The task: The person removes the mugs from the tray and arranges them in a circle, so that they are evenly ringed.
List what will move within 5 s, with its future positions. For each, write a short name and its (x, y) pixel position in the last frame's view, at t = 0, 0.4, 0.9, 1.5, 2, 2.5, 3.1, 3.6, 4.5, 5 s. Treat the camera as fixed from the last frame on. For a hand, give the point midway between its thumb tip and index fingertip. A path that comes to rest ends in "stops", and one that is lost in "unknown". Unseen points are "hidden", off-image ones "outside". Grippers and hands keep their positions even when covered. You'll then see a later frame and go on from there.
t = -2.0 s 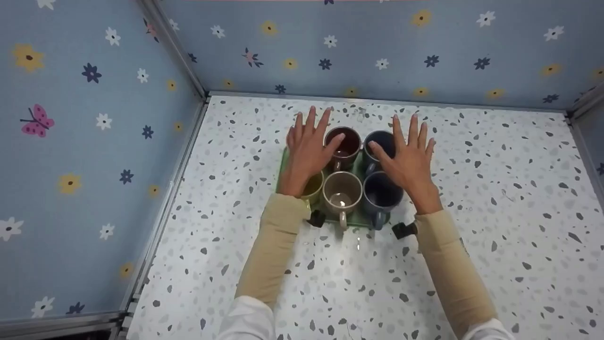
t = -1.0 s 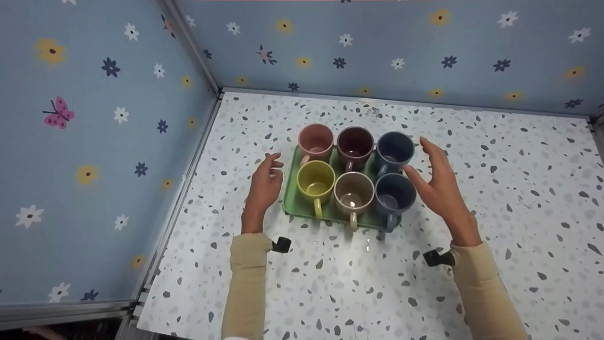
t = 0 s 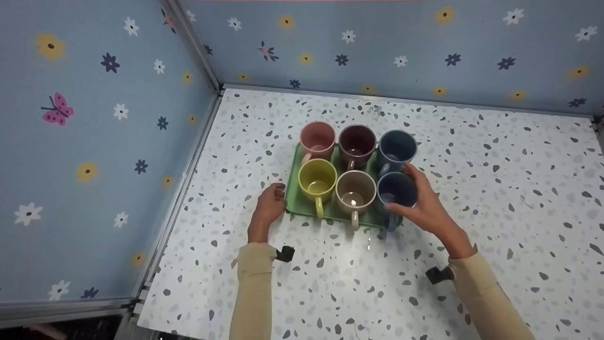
blue mug: (395, 194) (395, 194) (395, 193) (406, 192) (433, 183) (459, 176) (480, 165) (479, 165) (482, 163) (488, 166)
right hand: (389, 180) (387, 185) (386, 185) (396, 184) (427, 175) (452, 167) (477, 153) (477, 151) (476, 150) (470, 139)

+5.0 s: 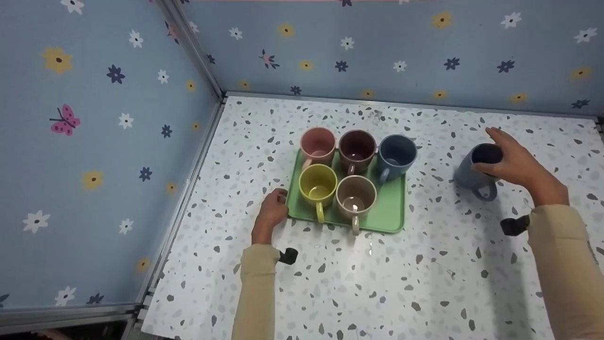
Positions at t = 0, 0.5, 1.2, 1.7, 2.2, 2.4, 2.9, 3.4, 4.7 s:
right hand: (470, 142) (459, 137) (443, 136) unknown

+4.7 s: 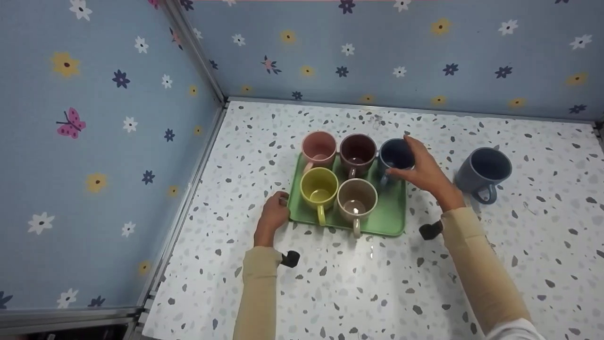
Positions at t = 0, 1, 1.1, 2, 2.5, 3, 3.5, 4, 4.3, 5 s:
blue mug: (396, 158) (398, 158) (399, 159) (417, 167) (429, 177) (445, 188) (458, 196) (472, 202) (476, 203) (492, 207)
right hand: (390, 149) (389, 150) (391, 151) (411, 158) (423, 168) (438, 181) (454, 188) (466, 193) (470, 195) (486, 198)

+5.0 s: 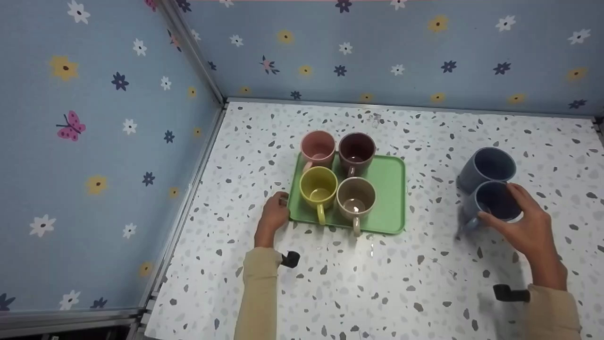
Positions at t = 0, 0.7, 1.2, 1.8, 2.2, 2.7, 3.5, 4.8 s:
blue mug: (492, 204) (505, 206) (515, 204) stops
right hand: (486, 195) (503, 195) (512, 191) (517, 190) unknown

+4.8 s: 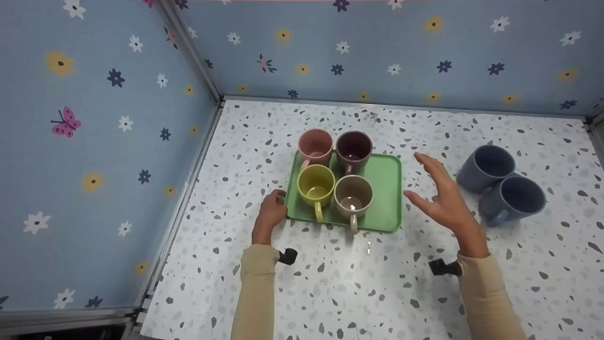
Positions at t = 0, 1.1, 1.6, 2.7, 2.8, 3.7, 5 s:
beige mug: (353, 195) (353, 195) (353, 195) (354, 196) (354, 196) (356, 196) (375, 193)
right hand: (404, 171) (364, 184) (356, 188) (345, 190) (345, 190) (347, 189) (367, 187)

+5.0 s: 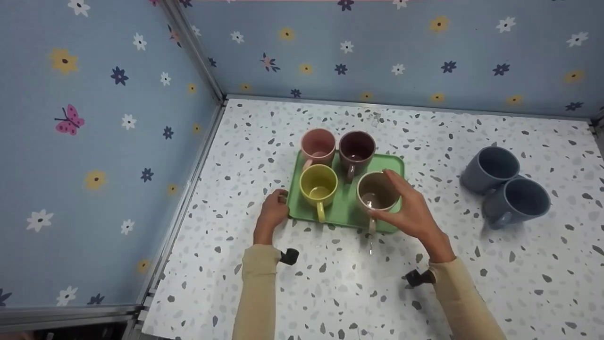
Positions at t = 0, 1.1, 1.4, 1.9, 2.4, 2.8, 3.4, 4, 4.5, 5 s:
beige mug: (377, 194) (399, 197) (410, 199) (427, 206) (444, 210) (457, 217) (472, 223) (477, 227) (483, 229) (490, 229)
right hand: (370, 187) (392, 190) (403, 192) (422, 197) (439, 203) (452, 209) (469, 216) (474, 219) (481, 223) (488, 221)

